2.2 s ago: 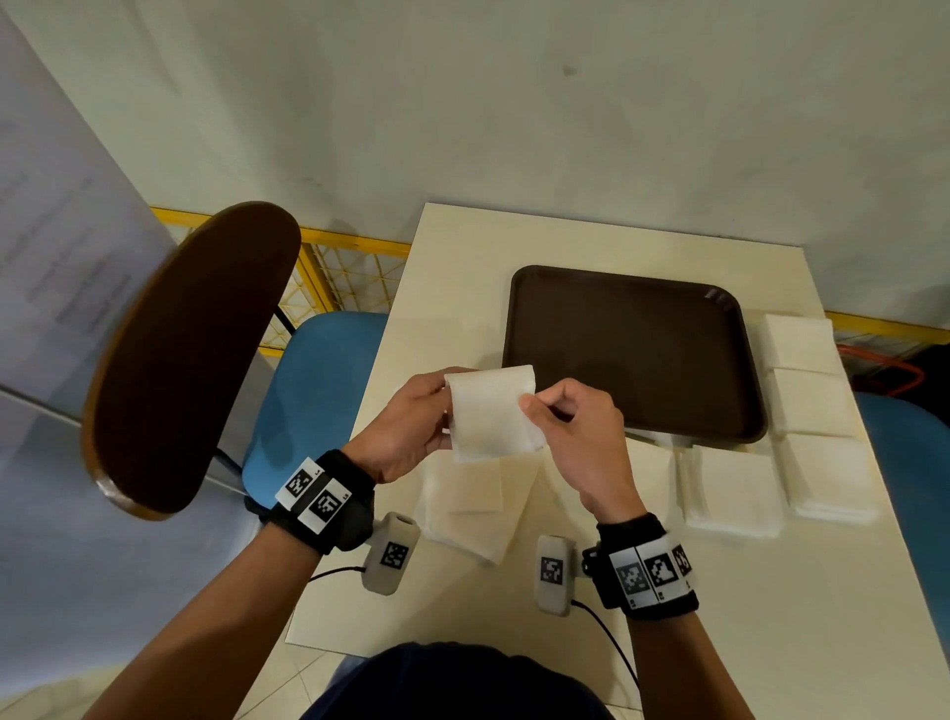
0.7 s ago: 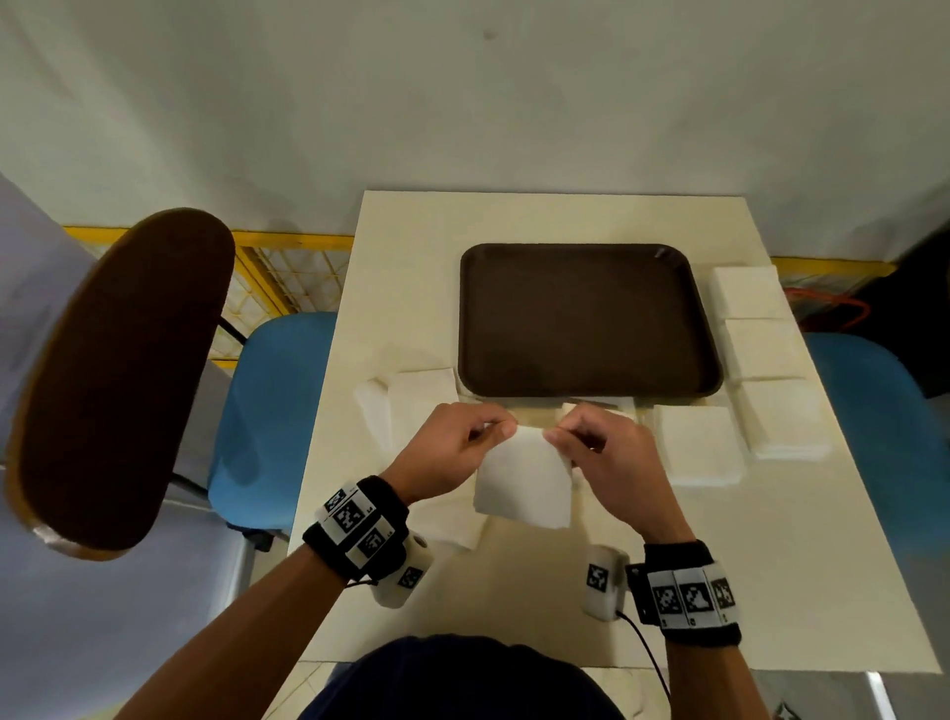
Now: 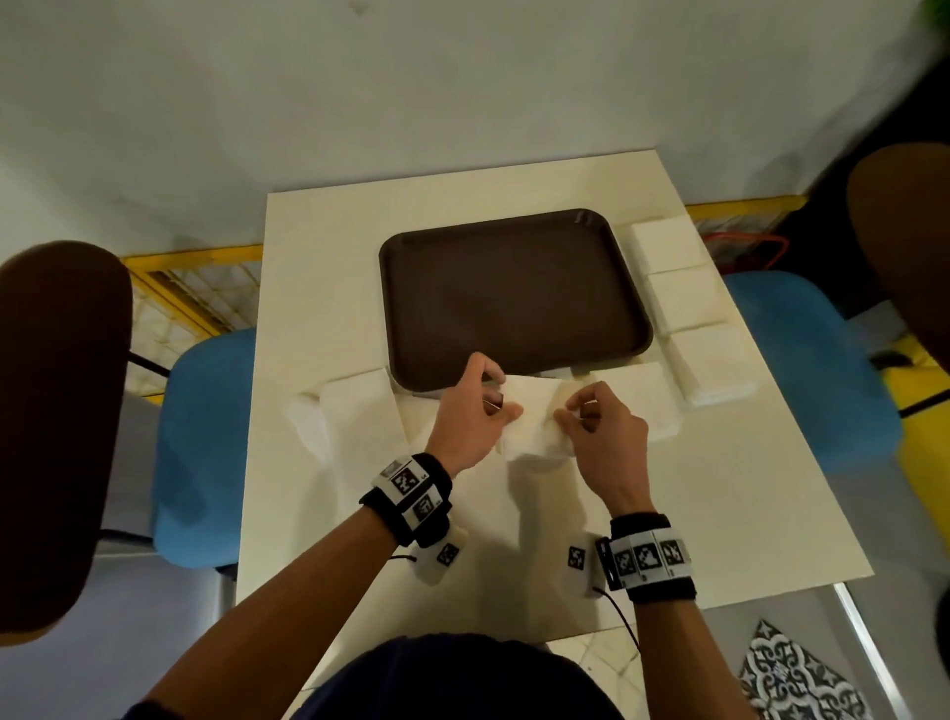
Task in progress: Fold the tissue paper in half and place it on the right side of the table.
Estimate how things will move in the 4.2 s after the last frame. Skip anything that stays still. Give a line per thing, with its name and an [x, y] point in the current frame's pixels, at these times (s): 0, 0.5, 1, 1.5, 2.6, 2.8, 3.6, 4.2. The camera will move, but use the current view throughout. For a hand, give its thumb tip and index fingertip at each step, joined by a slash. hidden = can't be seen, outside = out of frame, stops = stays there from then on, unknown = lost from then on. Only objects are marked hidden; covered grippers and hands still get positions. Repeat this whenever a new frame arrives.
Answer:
white tissue paper: [365, 435] [365, 435] [365, 435] [365, 435] [338, 421] [338, 425] [354, 415] [368, 415]
left hand: [520, 406]/[500, 383] [513, 420]/[516, 393] [411, 401]/[411, 390] [341, 432]/[320, 426] [311, 409]/[273, 377] [283, 425]/[304, 366] [336, 416]/[360, 389] [341, 409]/[371, 387]
right hand: [561, 406]/[573, 409] [556, 419]/[565, 398] [488, 400]/[490, 404] [387, 425]/[407, 422] [363, 404]/[381, 382] [362, 401]/[375, 367] [375, 389]/[386, 380] [383, 396]/[396, 383]

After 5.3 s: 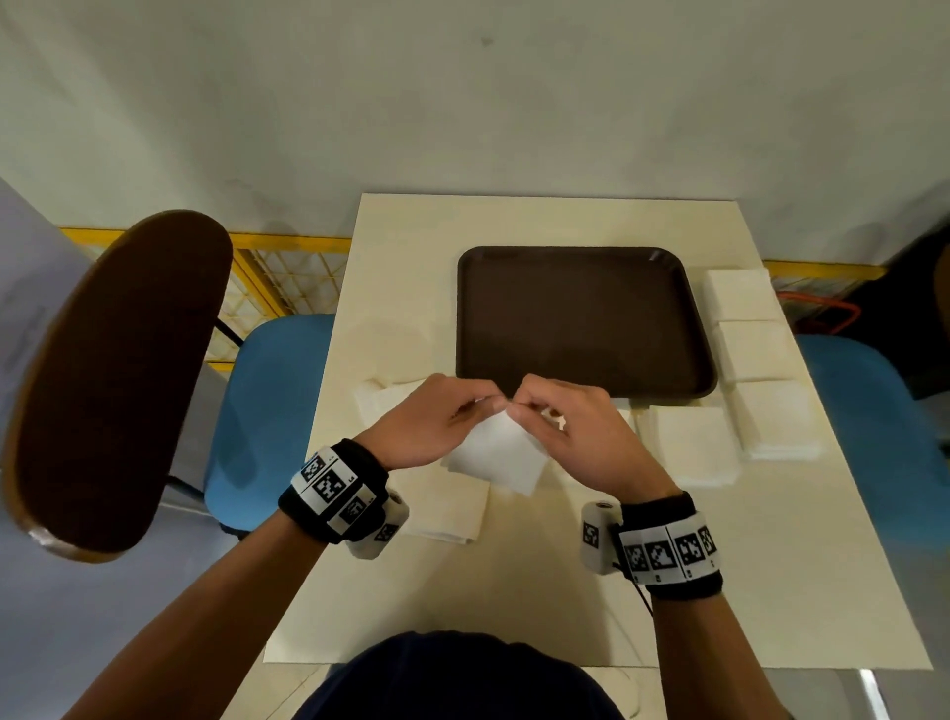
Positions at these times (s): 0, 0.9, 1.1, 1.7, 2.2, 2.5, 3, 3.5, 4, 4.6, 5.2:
white tissue paper: [500, 450] [594, 434] [593, 437] [602, 452] stops
white tissue paper: [439, 482] [439, 482] [439, 482] [439, 482] [439, 482] [439, 469] [444, 427] [456, 444] [473, 442] [495, 452] [565, 441]
left hand: [505, 398]/[502, 420] [571, 419]/[566, 400] [570, 425]/[566, 403] [472, 407]/[467, 402] [443, 424]/[430, 405] [455, 428]/[439, 411] [439, 403]/[440, 395] [428, 402]/[449, 395] [424, 390]/[459, 389] [489, 426]/[496, 392] [527, 387]/[517, 399]
right hand: [512, 408]/[520, 422] [610, 429]/[617, 425] [610, 437]/[619, 429] [622, 449]/[622, 435] [484, 439]/[504, 412] [466, 453]/[479, 421] [480, 420]/[481, 422] [499, 407]/[491, 397] [519, 399]/[501, 396] [487, 412]/[493, 420] [599, 412]/[596, 427]

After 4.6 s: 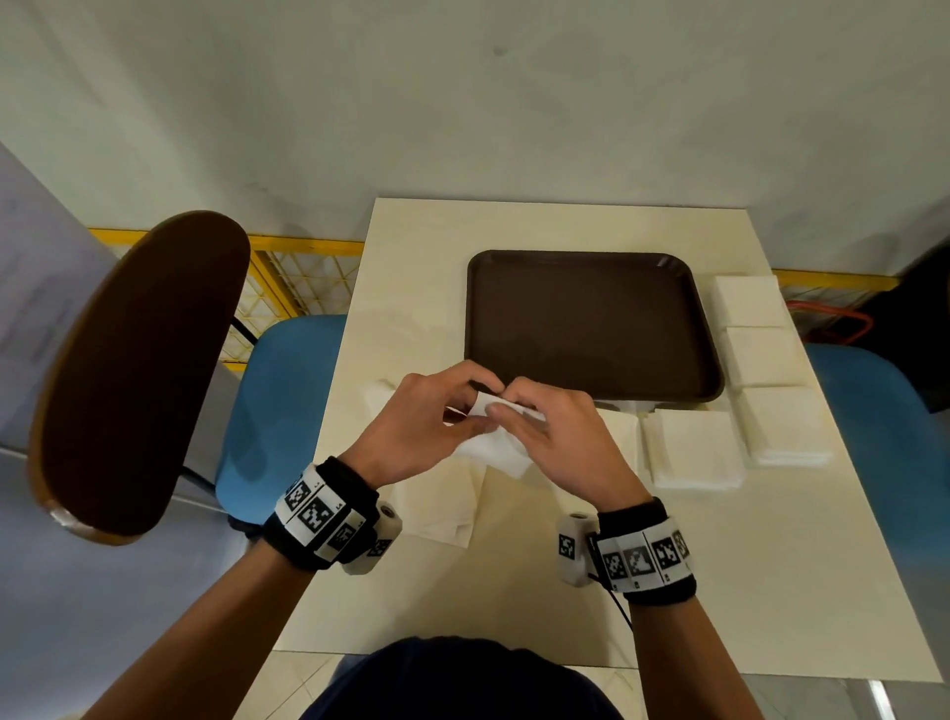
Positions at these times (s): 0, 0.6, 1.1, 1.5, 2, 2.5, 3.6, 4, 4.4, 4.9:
white tissue paper: [499, 438] [585, 423] [646, 408] [626, 435] [603, 443] stops
white tissue paper: [439, 490] [439, 490] [439, 490] [439, 490] [439, 490] [439, 490] [445, 384] [452, 380] [461, 412] [462, 411]
left hand: [494, 421]/[502, 388] [533, 384]/[523, 395] [595, 404]/[573, 383] [578, 420]/[578, 410] [540, 404]/[541, 396] [402, 407]/[387, 389] [424, 394]/[427, 389] [420, 377]/[376, 413] [413, 377]/[435, 359] [398, 382]/[433, 372]
right hand: [493, 407]/[499, 415] [603, 410]/[600, 425] [636, 422]/[650, 429] [616, 444]/[624, 447] [582, 434]/[593, 424] [441, 451]/[450, 428] [464, 386]/[466, 389] [480, 375]/[489, 397] [494, 375]/[477, 365] [502, 373]/[482, 378]

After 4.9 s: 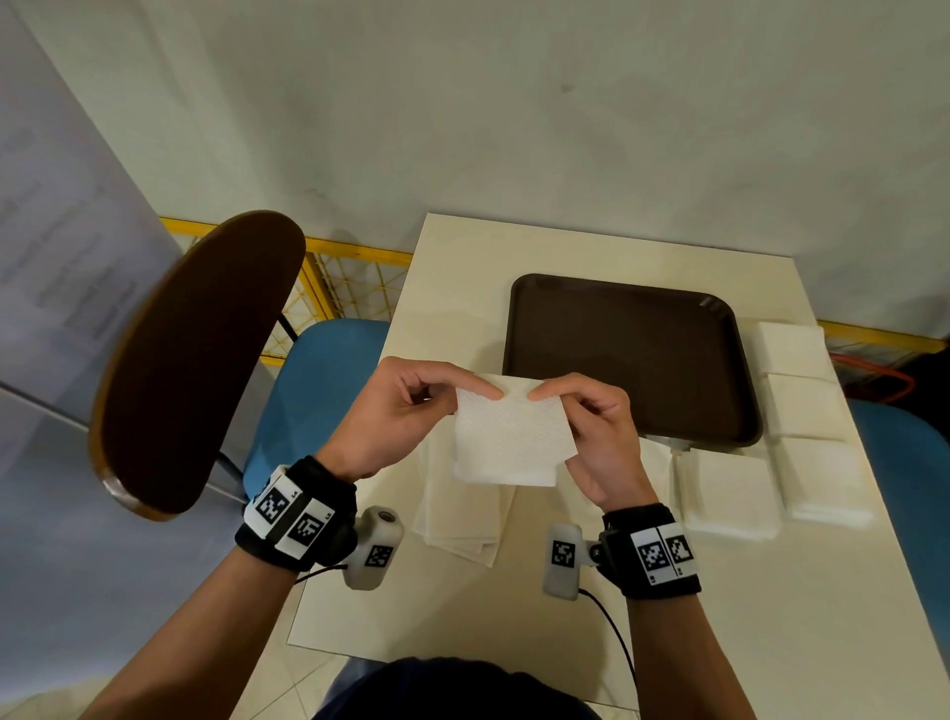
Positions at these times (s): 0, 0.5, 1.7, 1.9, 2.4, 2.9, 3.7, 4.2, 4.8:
white tissue paper: [511, 429] [503, 429] [676, 448] [683, 454] [673, 475] stops
white tissue paper: [462, 502] [462, 502] [462, 502] [462, 502] [462, 502] [462, 502] [482, 446] [514, 426] [508, 435]
left hand: [451, 394]/[488, 388] [499, 396]/[482, 404] [608, 411]/[602, 425] [603, 417]/[602, 423] [533, 421]/[534, 424] [446, 437]/[430, 416] [451, 398]/[449, 401] [490, 412]/[495, 403] [487, 409]/[491, 402]
right hand: [550, 396]/[533, 398] [555, 401]/[542, 412] [648, 454]/[671, 464] [660, 458]/[668, 462] [639, 463]/[652, 457] [489, 448]/[508, 436] [500, 426]/[496, 434] [535, 402]/[517, 400] [523, 408]/[514, 395]

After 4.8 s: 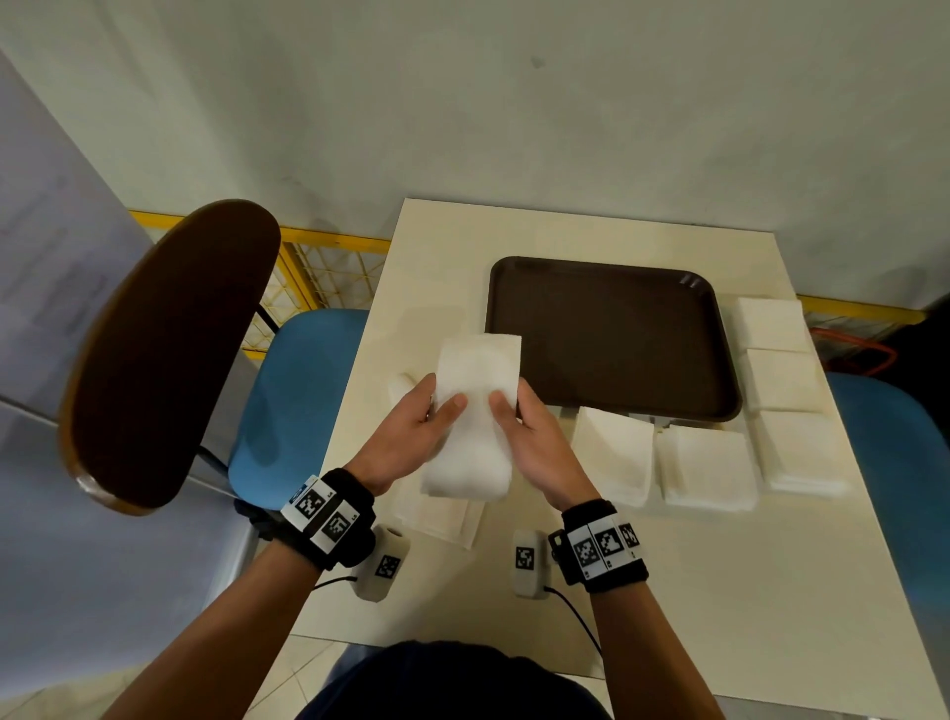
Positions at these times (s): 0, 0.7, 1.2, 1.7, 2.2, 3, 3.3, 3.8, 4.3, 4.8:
white tissue paper: [473, 414] [487, 406] [498, 419] [517, 429] [552, 427] [662, 406] [659, 437] [654, 447] [638, 455] [638, 455]
left hand: [461, 392]/[466, 385] [465, 398]/[478, 379] [448, 398]/[477, 399] [502, 412]/[488, 411] [511, 396]/[515, 403] [599, 427]/[599, 391] [606, 461]/[613, 426] [592, 470]/[592, 419] [532, 429]/[532, 409] [436, 437]/[420, 417]
right hand: [497, 389]/[490, 377] [510, 395]/[499, 382] [534, 405]/[515, 399] [517, 402]/[536, 403] [537, 409]/[541, 416] [615, 436]/[637, 438] [627, 458]/[650, 448] [636, 475]/[644, 451] [588, 437]/[589, 422] [473, 443]/[488, 417]

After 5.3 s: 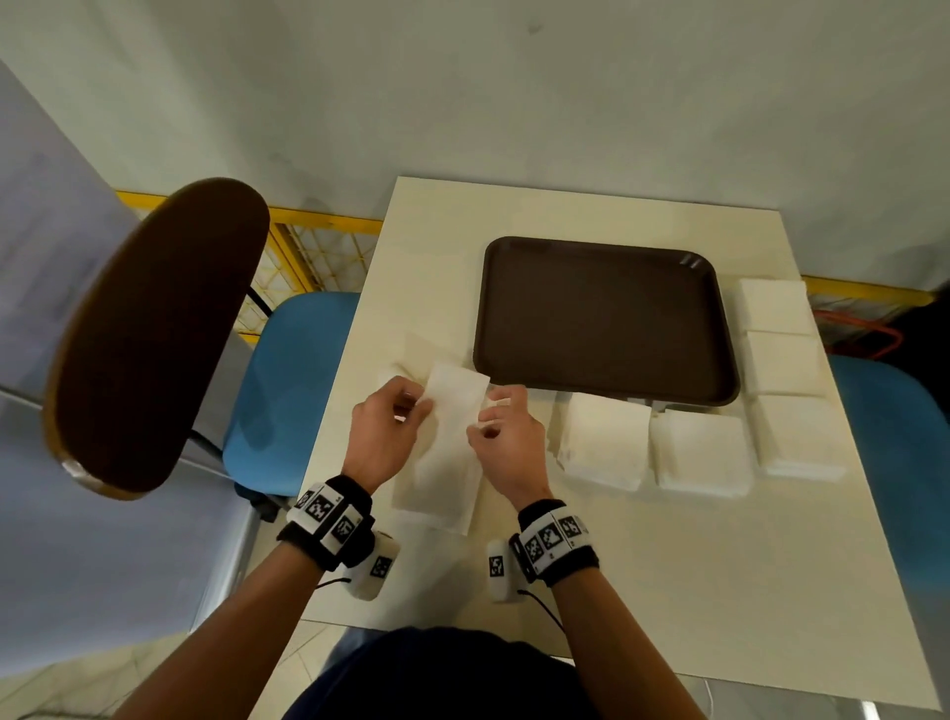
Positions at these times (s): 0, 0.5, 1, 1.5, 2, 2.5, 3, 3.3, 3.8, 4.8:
white tissue paper: [445, 436] [458, 380] [476, 410] [479, 412] [474, 406] [490, 424] [546, 411] [593, 416] [617, 435] [610, 436]
left hand: [430, 400]/[425, 403] [442, 378]/[441, 361] [432, 379]/[450, 366] [428, 376]/[452, 371] [456, 364]/[449, 351] [491, 377]/[499, 364] [528, 362]/[522, 374] [577, 365]/[558, 371] [598, 414]/[598, 402] [421, 417]/[411, 410]
right hand: [476, 426]/[491, 398] [494, 385]/[485, 374] [513, 381]/[498, 373] [527, 384]/[506, 384] [531, 387]/[509, 384] [502, 375]/[506, 382] [597, 380]/[603, 404] [624, 406]/[645, 405] [656, 423]/[650, 418] [492, 426]/[500, 414]

